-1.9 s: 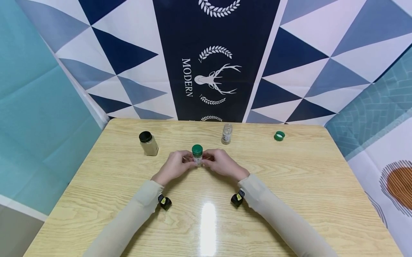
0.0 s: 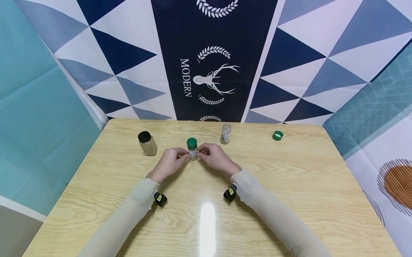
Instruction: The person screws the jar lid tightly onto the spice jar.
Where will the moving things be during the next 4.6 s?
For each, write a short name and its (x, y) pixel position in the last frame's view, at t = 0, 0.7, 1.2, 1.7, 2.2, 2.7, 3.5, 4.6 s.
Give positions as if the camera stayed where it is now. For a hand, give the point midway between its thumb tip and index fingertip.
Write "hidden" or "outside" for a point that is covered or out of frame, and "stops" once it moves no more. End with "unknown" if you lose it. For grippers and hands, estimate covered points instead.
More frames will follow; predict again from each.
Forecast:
small spice jar with green cap: (192, 148) (188, 144) (186, 141) (182, 139) (180, 137) stops
left hand: (196, 155) (192, 149) (190, 146) (187, 144) (184, 143) (182, 147) (195, 152) (214, 154)
right hand: (203, 154) (198, 148) (196, 145) (194, 143) (192, 142) (193, 145) (212, 153) (236, 161)

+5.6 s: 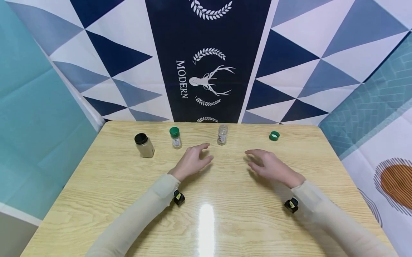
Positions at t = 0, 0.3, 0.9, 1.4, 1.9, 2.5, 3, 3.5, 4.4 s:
clear glass spice jar with label: (222, 135) (222, 135) (222, 135) (222, 135) (222, 135) (222, 134) (223, 134) (222, 136) (216, 143)
green screw lid: (274, 136) (274, 136) (274, 136) (274, 136) (273, 136) (271, 138) (271, 141) (271, 143) (261, 147)
left hand: (218, 150) (218, 150) (219, 145) (223, 138) (224, 130) (227, 130) (229, 130) (231, 134) (225, 143)
right hand: (254, 158) (262, 154) (279, 138) (278, 133) (275, 133) (275, 136) (276, 139) (275, 141) (265, 145)

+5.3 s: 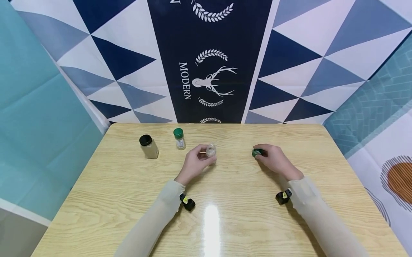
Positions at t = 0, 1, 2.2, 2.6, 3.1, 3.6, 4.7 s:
clear glass spice jar with label: (210, 152) (204, 159) (202, 161) (202, 161) (204, 163) (204, 164) (203, 167)
green screw lid: (257, 153) (251, 159) (242, 166) (239, 167) (235, 169) stops
left hand: (221, 153) (214, 159) (211, 163) (212, 164) (214, 167) (214, 168) (213, 171)
right hand: (262, 152) (257, 158) (247, 165) (246, 166) (242, 170) stops

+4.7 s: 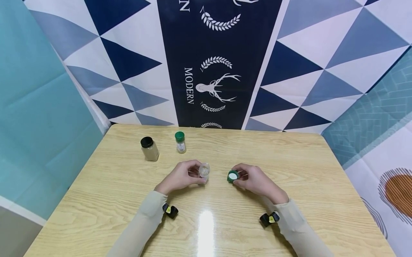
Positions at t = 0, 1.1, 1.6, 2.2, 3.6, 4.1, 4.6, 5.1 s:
clear glass spice jar with label: (203, 171) (206, 174) (208, 174) (210, 176) (213, 179) stops
green screw lid: (233, 176) (234, 172) (234, 171) (233, 172) (229, 175) (227, 175) (225, 175) (224, 177)
left hand: (213, 176) (215, 177) (215, 178) (217, 179) (221, 181) stops

